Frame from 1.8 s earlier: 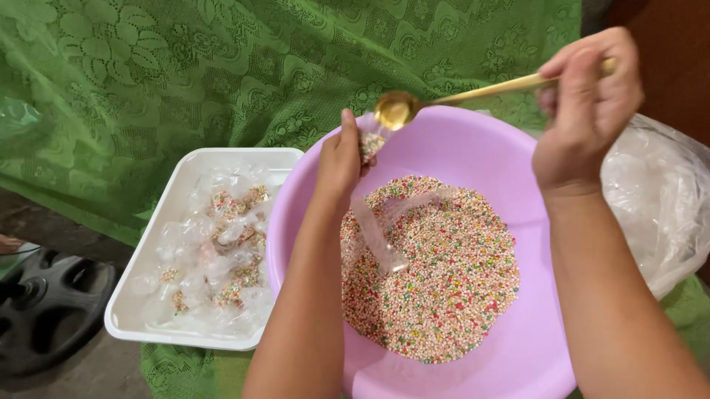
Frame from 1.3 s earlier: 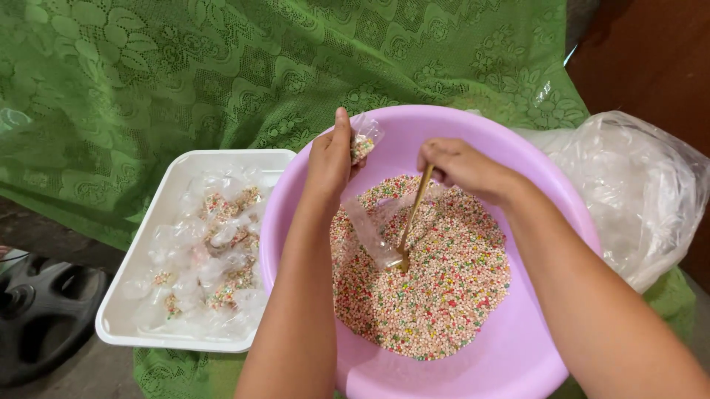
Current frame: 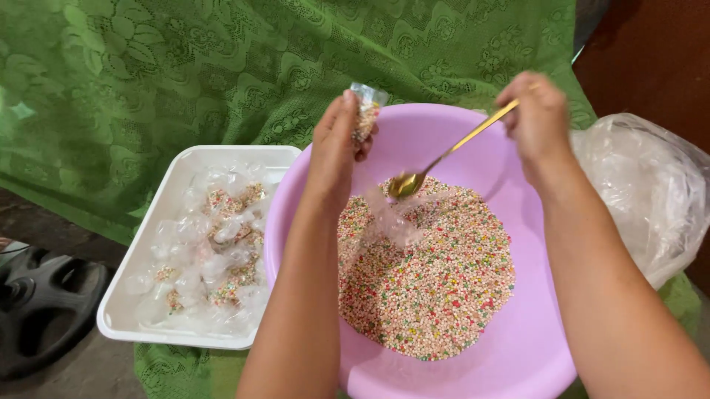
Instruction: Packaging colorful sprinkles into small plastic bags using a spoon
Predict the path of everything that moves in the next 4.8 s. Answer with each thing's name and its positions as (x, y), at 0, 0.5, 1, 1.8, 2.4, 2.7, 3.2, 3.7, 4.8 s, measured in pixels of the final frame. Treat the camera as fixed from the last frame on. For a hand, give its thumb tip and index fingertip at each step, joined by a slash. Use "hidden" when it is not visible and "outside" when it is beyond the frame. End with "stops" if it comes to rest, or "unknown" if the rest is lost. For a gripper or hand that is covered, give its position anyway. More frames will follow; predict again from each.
long gold spoon: (460, 143) (423, 222) (418, 229) (418, 229) (418, 229) (418, 229) (418, 229) (418, 229) (408, 239)
small clear plastic bag: (366, 150) (371, 150) (418, 152) (428, 119) (410, 153) (400, 125) (417, 144) (216, 156) hidden
small clear plastic bag: (422, 205) (422, 205) (422, 205) (422, 205) (422, 205) (422, 205) (422, 205) (362, 221) (353, 193)
left hand: (351, 94)/(375, 109) (354, 91)/(381, 82) (415, 126)/(441, 119) (386, 154)/(379, 165) (417, 146)/(410, 135) (402, 122)/(397, 118) (415, 130)/(422, 145) (203, 128)/(199, 145) (343, 100)/(345, 99)
right hand: (517, 82)/(503, 93) (441, 167)/(453, 156) (425, 113)/(433, 112) (486, 76)/(491, 75) (419, 126)/(423, 121) (385, 159)/(408, 138) (424, 133)/(421, 128) (382, 228)/(363, 202) (396, 215)/(389, 213)

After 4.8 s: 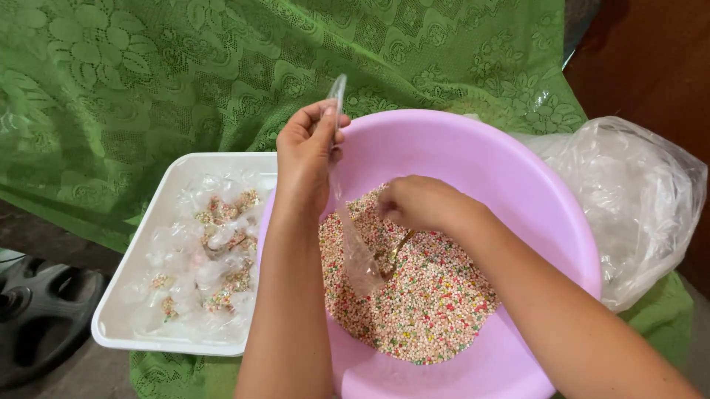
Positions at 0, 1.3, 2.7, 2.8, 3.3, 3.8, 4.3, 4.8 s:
long gold spoon: (401, 244) (414, 171) (441, 127) (437, 124) (437, 102) (447, 149) (418, 205) (457, 136)
small clear plastic bag: (342, 199) (330, 227) (337, 230) (336, 230) (343, 214) (356, 204) (361, 178) (367, 168)
left hand: (334, 107)/(337, 106) (352, 122)/(355, 164) (349, 125)/(355, 170) (347, 124)/(358, 167) (343, 119)/(369, 150) (357, 118)/(390, 149) (360, 126)/(379, 174) (360, 137)/(365, 182)
right hand: (390, 220)/(383, 218) (442, 162)/(441, 155) (478, 119)/(489, 119) (472, 116)/(485, 111) (470, 95)/(488, 82) (478, 139)/(493, 132) (439, 188)/(439, 183) (492, 128)/(502, 127)

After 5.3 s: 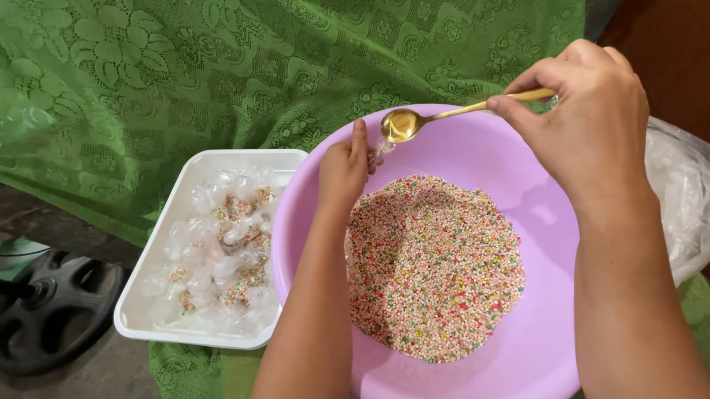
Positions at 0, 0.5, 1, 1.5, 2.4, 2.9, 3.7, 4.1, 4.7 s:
long gold spoon: (466, 109) (429, 182) (437, 164) (470, 118) (430, 182) (420, 215) (417, 171) (486, 112) (504, 89)
small clear plastic bag: (379, 155) (360, 206) (359, 214) (355, 225) (371, 200) (368, 162) (367, 184) (372, 198) (382, 191)
left hand: (362, 121)/(378, 169) (355, 105)/(390, 140) (361, 112)/(389, 151) (368, 128)/(383, 174) (370, 103)/(395, 123) (323, 88)/(347, 93) (373, 105)/(379, 128) (385, 126)/(383, 161) (371, 115)/(387, 153)
right hand: (491, 102)/(511, 92) (449, 168)/(460, 164) (466, 154)/(471, 148) (500, 110)/(515, 108) (454, 165)/(463, 162) (443, 211)/(454, 209) (441, 135)/(431, 149) (547, 66)/(519, 88) (591, 40)/(542, 72)

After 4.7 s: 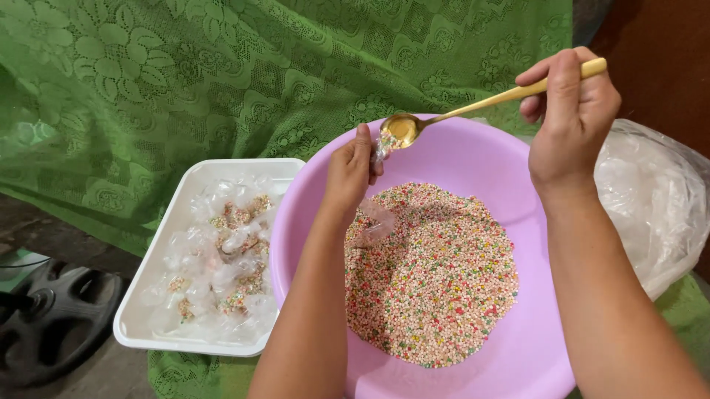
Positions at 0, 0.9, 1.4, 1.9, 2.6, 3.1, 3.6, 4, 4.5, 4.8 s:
long gold spoon: (490, 101) (451, 187) (427, 189) (498, 125) (506, 99) (440, 227) (438, 249) stops
small clear plastic bag: (375, 199) (352, 176) (358, 218) (373, 220) (372, 211) (365, 188) (387, 187) (396, 187) (411, 187) (414, 173)
left hand: (364, 126)/(380, 163) (300, 105)/(332, 113) (380, 136)/(390, 166) (390, 145)/(394, 181) (362, 126)/(394, 164) (355, 115)/(368, 118) (382, 123)/(379, 119) (417, 139)/(411, 119) (437, 178)/(435, 170) (423, 178)/(425, 181)
right hand: (570, 54)/(526, 85) (461, 125)/(455, 152) (448, 142)/(436, 164) (577, 71)/(538, 97) (605, 68)/(553, 83) (428, 167)/(437, 185) (416, 140)/(395, 135) (403, 148)/(400, 139) (409, 145)/(416, 135) (428, 114)/(432, 99)

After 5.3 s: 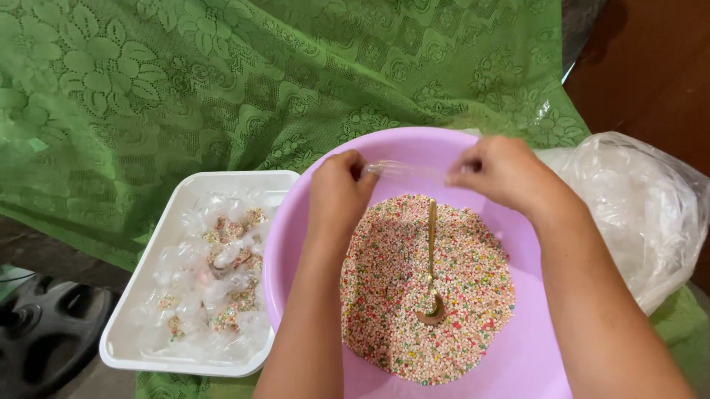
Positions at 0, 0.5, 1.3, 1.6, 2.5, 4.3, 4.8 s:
small clear plastic bag: (402, 170) (389, 186) (390, 163) (383, 166) (392, 150) hidden hidden
small clear plastic bag: hidden hidden hidden hidden hidden (535, 179) (421, 162)
left hand: (379, 172)/(369, 173) (392, 147)/(396, 156) (381, 151)/(381, 147) (392, 143)/(398, 150) (392, 144)/(380, 116) unknown
right hand: (452, 179)/(449, 177) (412, 190)/(409, 205) (389, 167)/(397, 129) (393, 161)/(398, 162) (395, 152)/(395, 144) (560, 129)/(541, 115) (413, 145)/(404, 167)

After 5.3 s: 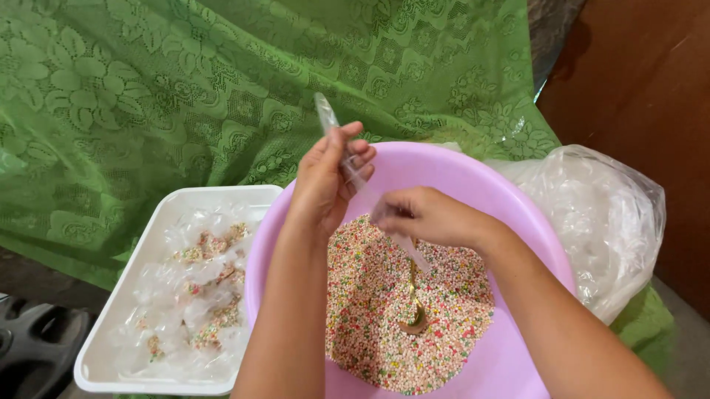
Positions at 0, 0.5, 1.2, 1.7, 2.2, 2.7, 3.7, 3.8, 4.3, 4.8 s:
long gold spoon: (413, 277) (413, 277) (413, 273) (415, 274) (421, 204) (400, 214) (432, 146) (439, 139) (405, 218) (433, 179)
small clear plastic bag: (364, 186) (359, 215) (345, 232) (350, 241) (334, 242) (338, 252) (355, 249) (357, 248) (353, 243) (349, 258)
left hand: (337, 131)/(359, 130) (365, 157)/(395, 166) (363, 154)/(363, 157) (359, 148)/(363, 162) (354, 161)/(349, 164) (357, 166)/(359, 190) (354, 160)/(369, 192) (345, 149)/(368, 182) (331, 136)/(365, 175) (345, 158)/(364, 199)
right hand: (382, 221)/(375, 223) (404, 147)/(400, 129) (401, 246)/(415, 219) (401, 246)/(415, 219) (432, 163)/(425, 180) (410, 182)/(406, 197) (475, 113)/(454, 130) (489, 113)/(467, 126) (410, 178)/(410, 199) (467, 131)/(451, 150)

